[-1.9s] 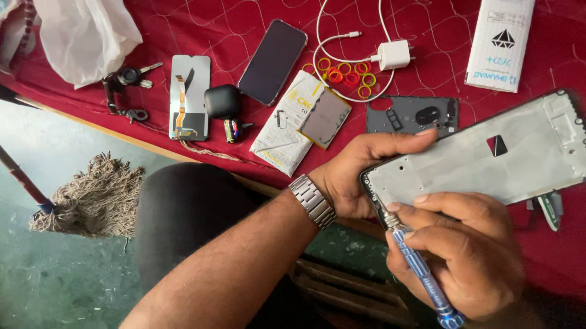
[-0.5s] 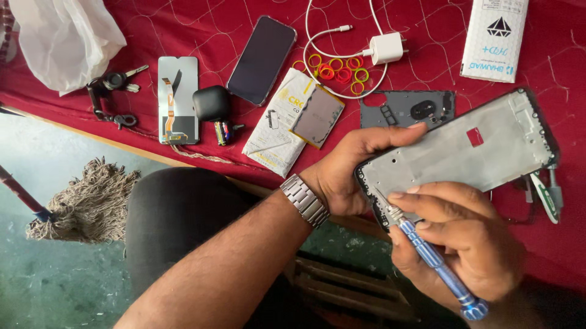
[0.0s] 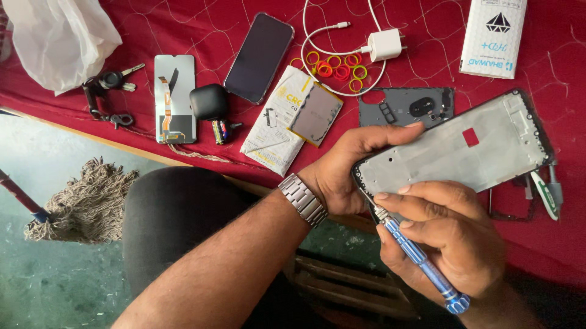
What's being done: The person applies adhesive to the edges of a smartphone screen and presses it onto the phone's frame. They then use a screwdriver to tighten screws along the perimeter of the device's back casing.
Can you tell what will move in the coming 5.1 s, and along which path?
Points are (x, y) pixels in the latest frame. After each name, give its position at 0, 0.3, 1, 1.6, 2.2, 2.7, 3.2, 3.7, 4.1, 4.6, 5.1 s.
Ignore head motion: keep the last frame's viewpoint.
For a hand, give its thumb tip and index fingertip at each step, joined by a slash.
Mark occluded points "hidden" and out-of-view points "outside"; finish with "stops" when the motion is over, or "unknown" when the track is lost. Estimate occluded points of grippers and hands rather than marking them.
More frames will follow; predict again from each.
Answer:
gray smartphone frame with black rim: (452, 157) (452, 158) (452, 158) (448, 160) (447, 160) (447, 160) (449, 162) (449, 176) (443, 176) (445, 177) (447, 180)
blue precision screwdriver: (416, 253) (414, 252) (416, 251) (413, 247) (417, 250) (415, 249) (413, 246) (427, 260) (422, 253) (417, 245) (429, 253)
left hand: (411, 124)/(437, 152) (410, 125)/(437, 154) (412, 127)/(440, 157) (410, 129)/(438, 161) (412, 127)/(441, 157) (414, 128)/(442, 162) (415, 131)/(441, 163) (419, 139)/(441, 163) (414, 138)/(435, 163) (417, 143)/(441, 167) (420, 142)/(442, 170)
right hand: (380, 223)/(413, 225) (380, 218)/(409, 221) (381, 223)/(416, 222) (379, 218)/(411, 219) (380, 226)/(416, 221) (381, 220)/(414, 221) (375, 232)/(413, 219) (384, 233)/(421, 227) (385, 232)/(417, 226) (385, 224)/(417, 220) (388, 234)/(432, 220)

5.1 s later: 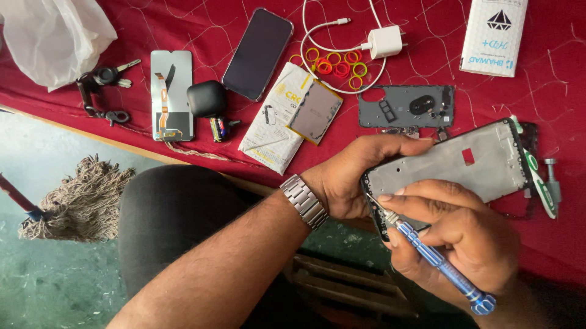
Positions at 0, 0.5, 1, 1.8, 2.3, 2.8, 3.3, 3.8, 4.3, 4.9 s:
gray smartphone frame with black rim: (449, 178) (447, 174) (448, 175) (449, 175) (450, 157) (464, 165) (464, 164) (472, 177) (467, 184) (459, 143)
blue precision screwdriver: (430, 254) (418, 247) (428, 249) (427, 250) (415, 252) (432, 262) (421, 259) (442, 270) (435, 267) (421, 262)
left hand: (421, 140)/(443, 169) (419, 139)/(443, 166) (420, 139)/(441, 163) (420, 139)/(445, 169) (415, 130)/(440, 162) (424, 132)/(445, 166) (420, 133)/(445, 164) (432, 140)/(457, 177) (432, 150)/(449, 181) (415, 128)/(448, 157)
right hand: (388, 234)/(433, 221) (381, 222)/(423, 219) (391, 230)/(431, 217) (388, 228)/(429, 221) (379, 219)/(419, 227) (390, 236)/(425, 228) (383, 229)/(421, 229) (406, 252)/(427, 241) (400, 246)/(427, 226) (381, 226)/(423, 228)

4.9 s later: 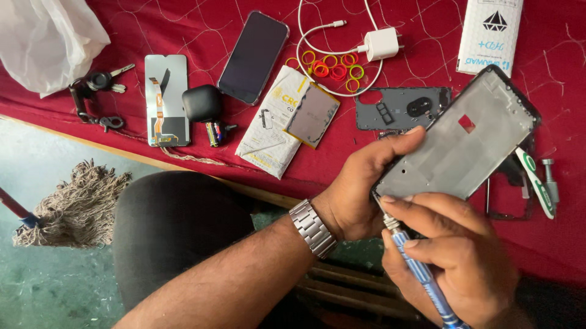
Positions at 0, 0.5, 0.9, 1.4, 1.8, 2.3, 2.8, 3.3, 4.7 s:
gray smartphone frame with black rim: (455, 148) (417, 115) (407, 108) (443, 138) (438, 136) (435, 162) (512, 142) (496, 129) (434, 141)
blue precision screwdriver: (419, 269) (432, 247) (495, 246) (519, 187) (514, 190) (523, 172) outside (563, 131) (538, 154)
left hand: (412, 134)/(444, 162) (404, 125)/(426, 96) (392, 119)/(409, 90) (433, 168)/(441, 152) (424, 171)/(423, 163) (402, 141)/(400, 161) (345, 77)/(340, 81) (282, 73)/(272, 80) (385, 132)/(402, 96)
right hand: (379, 232)/(421, 235) (395, 211)/(410, 186) (442, 209)/(446, 198) (496, 183)/(513, 185) (481, 184)/(502, 177) (498, 157)/(489, 148) (562, 126)/(559, 128) (543, 109)/(534, 116) (509, 146)/(512, 139)

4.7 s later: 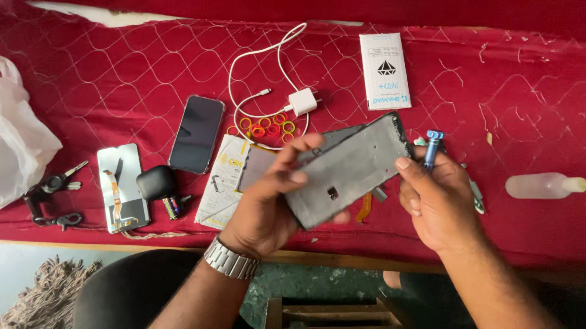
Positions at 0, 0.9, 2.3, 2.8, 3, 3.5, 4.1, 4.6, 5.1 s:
gray smartphone frame with black rim: (348, 170) (365, 273) (334, 248) (334, 249) (338, 256) (344, 258) (351, 258) stops
blue precision screwdriver: (429, 163) (488, 276) (440, 241) (435, 245) (438, 247) (452, 236) (449, 241) (461, 224) (461, 215)
left hand: (299, 174)/(310, 141) (347, 200)/(405, 191) (331, 176)/(377, 173) (333, 178)/(378, 180) (343, 183)/(387, 188) (348, 188)/(391, 191) (350, 190)/(392, 184) (351, 191)/(392, 189) (352, 190)/(398, 178)
right hand: (407, 161)/(410, 155) (443, 258)/(482, 238) (394, 214)/(411, 203) (391, 216)/(406, 204) (391, 220)/(406, 205) (404, 222)/(417, 207) (405, 223)/(428, 201) (417, 212)/(429, 197) (413, 203)/(426, 192)

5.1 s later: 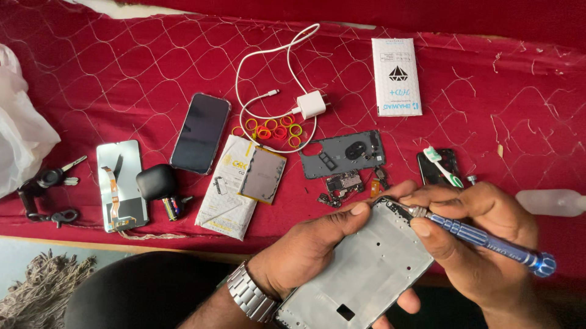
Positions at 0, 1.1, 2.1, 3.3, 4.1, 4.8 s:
blue precision screwdriver: (474, 236) (469, 242) (471, 256) (464, 243) (462, 236) (513, 229)
left hand: (362, 205)/(407, 193) (359, 203)/(402, 218) (366, 205)/(403, 201) (362, 205)/(403, 194) (366, 205)/(404, 246) (349, 193)/(399, 204)
right hand: (424, 221)/(438, 209) (427, 225)/(453, 214) (422, 233)/(449, 225) (422, 229)/(446, 218) (411, 210)/(408, 196) (490, 187)/(458, 171)

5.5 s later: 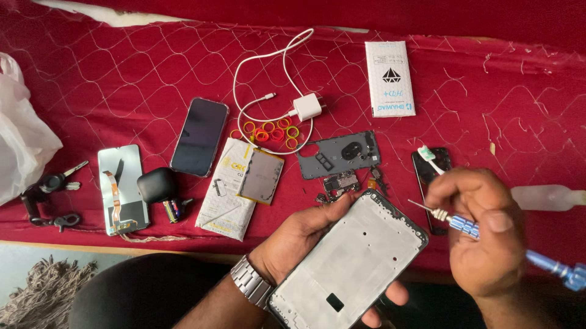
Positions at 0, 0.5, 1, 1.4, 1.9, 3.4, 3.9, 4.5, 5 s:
gray smartphone frame with black rim: (349, 265) (348, 263) (346, 268) (347, 266) (349, 264) (348, 267) (351, 263) (351, 270) (337, 169)
blue precision screwdriver: (499, 240) (433, 248) (447, 237) (436, 237) (455, 229) (442, 236) (480, 214) (472, 223) (442, 199)
left hand: (346, 193)/(398, 242) (345, 190)/(387, 195) (346, 195)/(390, 204) (345, 197)/(390, 212) (347, 192)/(388, 194) (347, 195)/(397, 208) (348, 193)/(390, 183) (357, 211)/(388, 204) (249, 160)/(346, 166)
right hand: (473, 201)/(438, 182) (391, 224)/(409, 212) (403, 223)/(421, 212) (395, 221)/(413, 212) (413, 218)/(422, 208) (400, 222)/(416, 211) (439, 189)/(439, 179) (426, 205)/(407, 175) (412, 179)/(399, 192)

